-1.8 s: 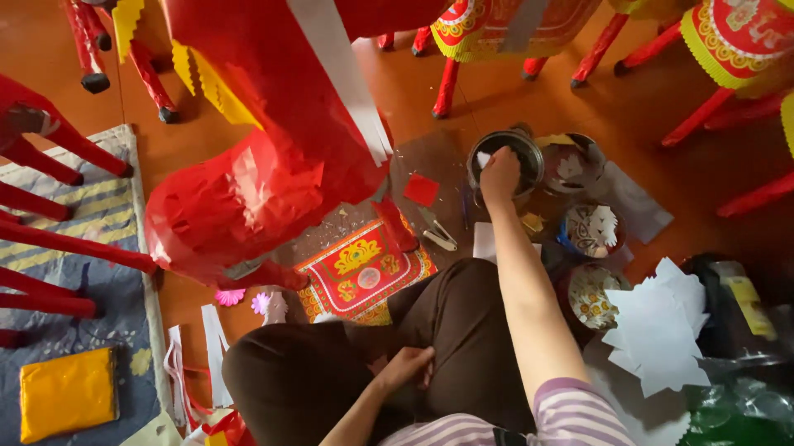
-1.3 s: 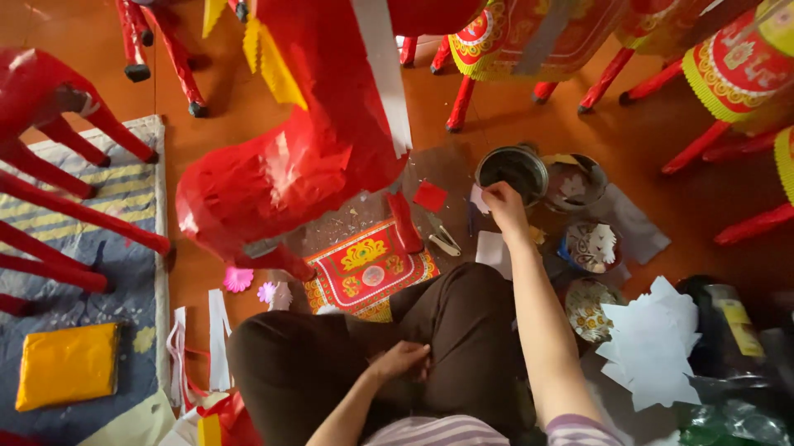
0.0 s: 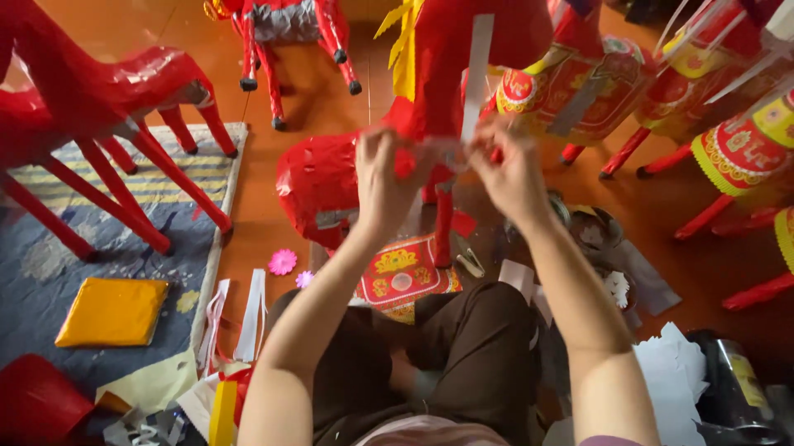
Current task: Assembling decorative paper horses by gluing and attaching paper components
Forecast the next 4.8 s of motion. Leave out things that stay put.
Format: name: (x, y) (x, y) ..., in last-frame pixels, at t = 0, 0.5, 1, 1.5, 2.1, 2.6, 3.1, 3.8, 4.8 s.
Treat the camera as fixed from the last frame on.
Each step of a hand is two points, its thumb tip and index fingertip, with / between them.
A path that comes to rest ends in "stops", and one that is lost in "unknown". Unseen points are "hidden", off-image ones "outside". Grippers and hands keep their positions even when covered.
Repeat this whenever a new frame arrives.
small paper eye cutout: (442, 152) (470, 10) (476, 11) (475, 20) stops
red and white fringed paper tail: (215, 318) (215, 318) (215, 318) (215, 318) (215, 318) (215, 318) (215, 336) (213, 333) (183, 305)
left hand: (435, 155)/(410, 147) (464, 7)/outside (463, 3)/outside (413, 37)/(390, 5) (213, 361)/(204, 360) (217, 361)/(220, 354) (226, 292)/(215, 289) (223, 297)/(216, 298) (168, 298)/(166, 300)
right hand: (467, 145)/(471, 144) (492, 0)/(507, 8) (490, 9)/outside (558, 54)/(582, 19) (496, 286)/(503, 273) (488, 285)/(485, 282) (484, 281)/(485, 282) (482, 283)/(483, 280) (479, 283)/(477, 279)

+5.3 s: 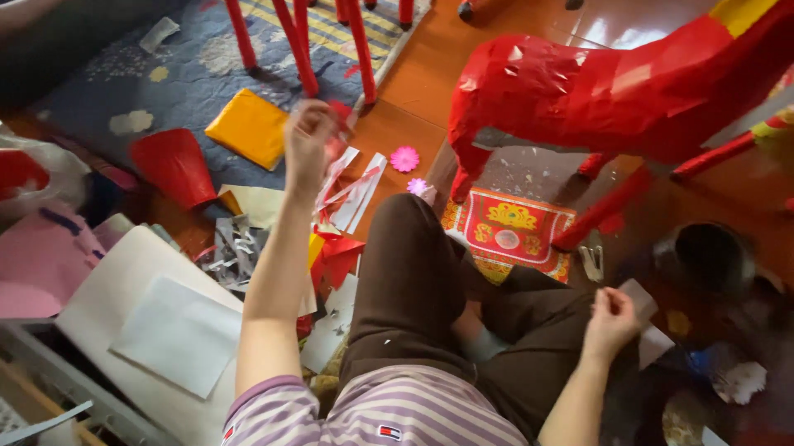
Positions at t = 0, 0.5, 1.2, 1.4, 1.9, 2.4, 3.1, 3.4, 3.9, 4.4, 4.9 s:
red paper horse with yellow mane: (614, 99) (614, 99) (614, 99) (614, 99) (614, 99) (614, 99) (614, 99) (614, 99) (614, 99) (646, 107) (676, 173)
red and white fringed paper tail: (335, 124) (512, 281) (486, 265) (485, 257) (501, 246) (492, 248) (483, 248) (455, 251) (452, 262) (453, 261) (458, 254)
thin glue brush: hidden hidden hidden (706, 290) (712, 263) (527, 282) (525, 282) (709, 287) hidden hidden hidden
left hand: (345, 121)/(342, 117) (528, 292)/(540, 263) (502, 263)/(506, 252) (496, 258)/(501, 254) (512, 252)/(518, 238) (499, 244)/(505, 221) (482, 242)/(494, 220) (456, 235)/(462, 220) (448, 243)/(455, 228) (451, 248)/(456, 234) (462, 236)/(464, 226)
right hand: (598, 292)/(603, 289) (545, 284)/(546, 287) (699, 302)/(713, 284) (695, 305)/(708, 292) (684, 312)/(671, 304) (561, 330)/(547, 313) (558, 324)/(550, 305) (706, 317)/(711, 306) (694, 268)/(698, 261) (460, 182)/(486, 172) (491, 259)/(501, 249)

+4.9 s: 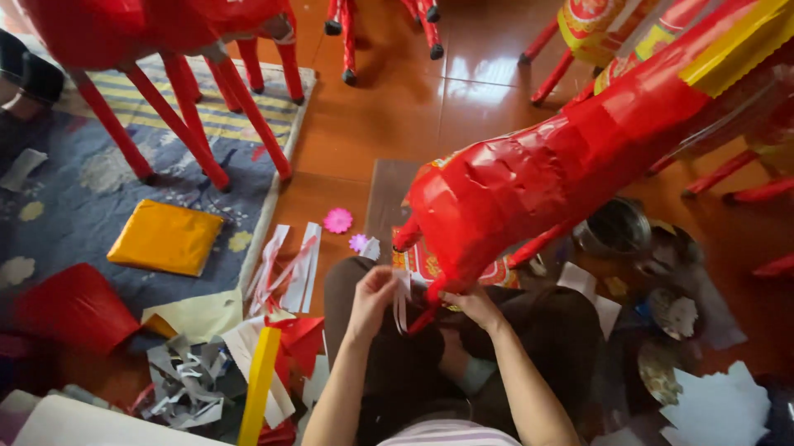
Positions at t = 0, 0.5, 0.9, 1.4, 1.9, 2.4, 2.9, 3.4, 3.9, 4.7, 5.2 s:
red paper horse with yellow mane: (546, 173) (553, 184) (574, 186) (571, 184) (563, 183) (543, 180) (528, 167) (487, 132) (475, 152) (479, 140) (479, 140)
red and white fringed paper tail: (403, 297) (461, 245) hidden hidden hidden (414, 236) (390, 218) hidden hidden hidden hidden
left hand: (400, 281)/(399, 271) (454, 230)/(465, 217) (491, 227)/(503, 208) (502, 236)/(503, 208) (484, 242)/(489, 218) (453, 330)/(440, 290) (438, 305)/(425, 283) (410, 238)/(398, 226) (404, 250)/(393, 241) (283, 335)/(285, 339) (406, 273)/(406, 272)
right hand: (434, 291)/(439, 278) (457, 311)/(460, 290) (461, 309)/(462, 292) (459, 310)/(463, 296) (454, 311)/(456, 295) (469, 302)/(474, 294) (526, 241)/(538, 232) (515, 223)/(531, 217) (508, 244)/(534, 226) (557, 272)/(557, 274) (650, 368)/(652, 365)

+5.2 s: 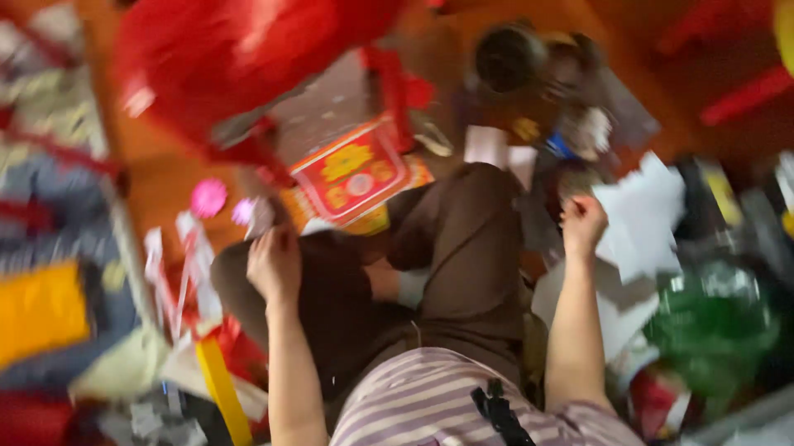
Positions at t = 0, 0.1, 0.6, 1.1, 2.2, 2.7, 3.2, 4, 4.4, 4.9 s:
gray paper stirrup cutout: hidden hidden (554, 250) (555, 252) (553, 223) (380, 207) (351, 181) (353, 182) (357, 178) (355, 174)
left hand: (287, 233)/(287, 233) (292, 234)/(290, 235) (300, 231)/(298, 229) (306, 230)/(306, 230) (308, 234)/(302, 234) (357, 196)/(361, 208) (323, 178)/(316, 168) (350, 179)/(337, 154) (349, 176)/(337, 149) (290, 205)/(284, 192)
right hand: (569, 201)/(570, 198) (576, 209)/(577, 210) (526, 223)/(533, 223) (539, 219)/(534, 224) (555, 211)/(556, 221) (381, 209)/(375, 182) (356, 193)/(359, 181) (362, 183)/(360, 177) (364, 209)/(363, 202) (357, 209)/(364, 210)

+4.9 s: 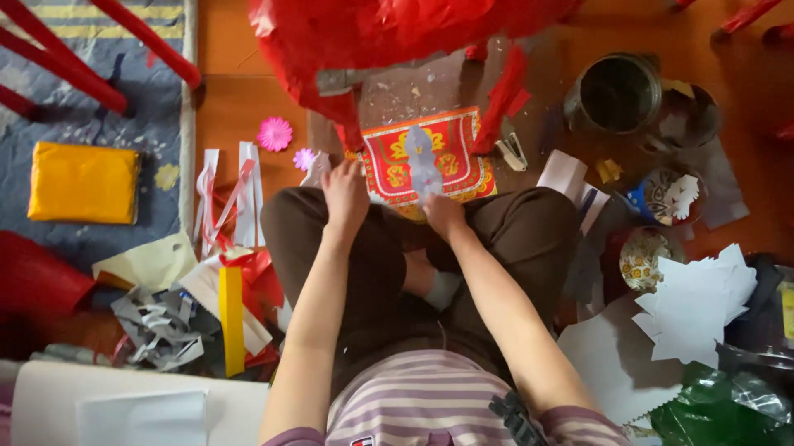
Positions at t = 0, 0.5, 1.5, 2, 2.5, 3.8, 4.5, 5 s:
gray paper stirrup cutout: (423, 162) (423, 162) (424, 154) (419, 189) (414, 232) (421, 104) (424, 90) (421, 91)
red and gold paper saddle cloth: (421, 160) (421, 160) (424, 166) (415, 158) (415, 230) (422, 103) (431, 87) (422, 88)
left hand: (362, 180)/(361, 166) (329, 220)/(332, 217) (332, 221)/(333, 219) (350, 197)/(340, 189) (344, 188)/(344, 171) (288, 48)/(281, 59) (318, 40)/(308, 0) outside
right hand: (421, 205)/(426, 207) (385, 215)/(395, 216) (401, 191)/(406, 193) (380, 184)/(383, 188) (356, 317)/(347, 301) (548, 33)/(555, 41) (554, 13)/(561, 28) (555, 15)/(563, 30)

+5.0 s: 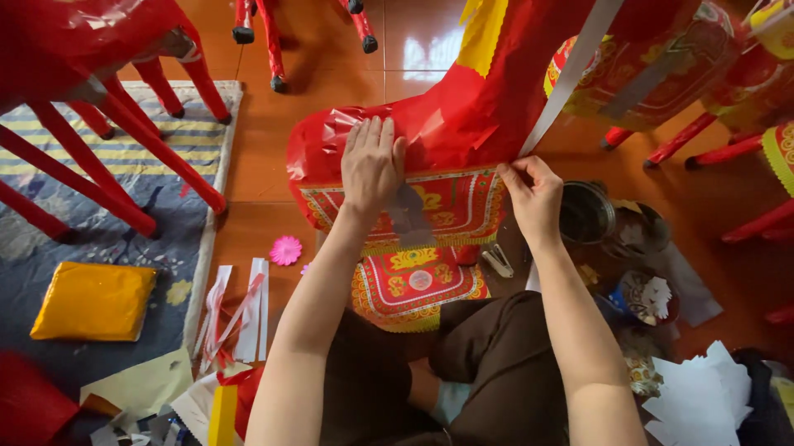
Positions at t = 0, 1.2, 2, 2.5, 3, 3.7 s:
left hand: (405, 139)/(390, 119) (373, 141)/(361, 99) (310, 191)/(295, 148) (301, 246)/(295, 239) (399, 306)/(397, 297) (391, 307)/(392, 300)
right hand: (502, 165)/(509, 173) (546, 171)/(558, 150) (397, 214)/(390, 198) (615, 341)/(620, 338) (609, 390)/(606, 399) (666, 410)/(692, 413)

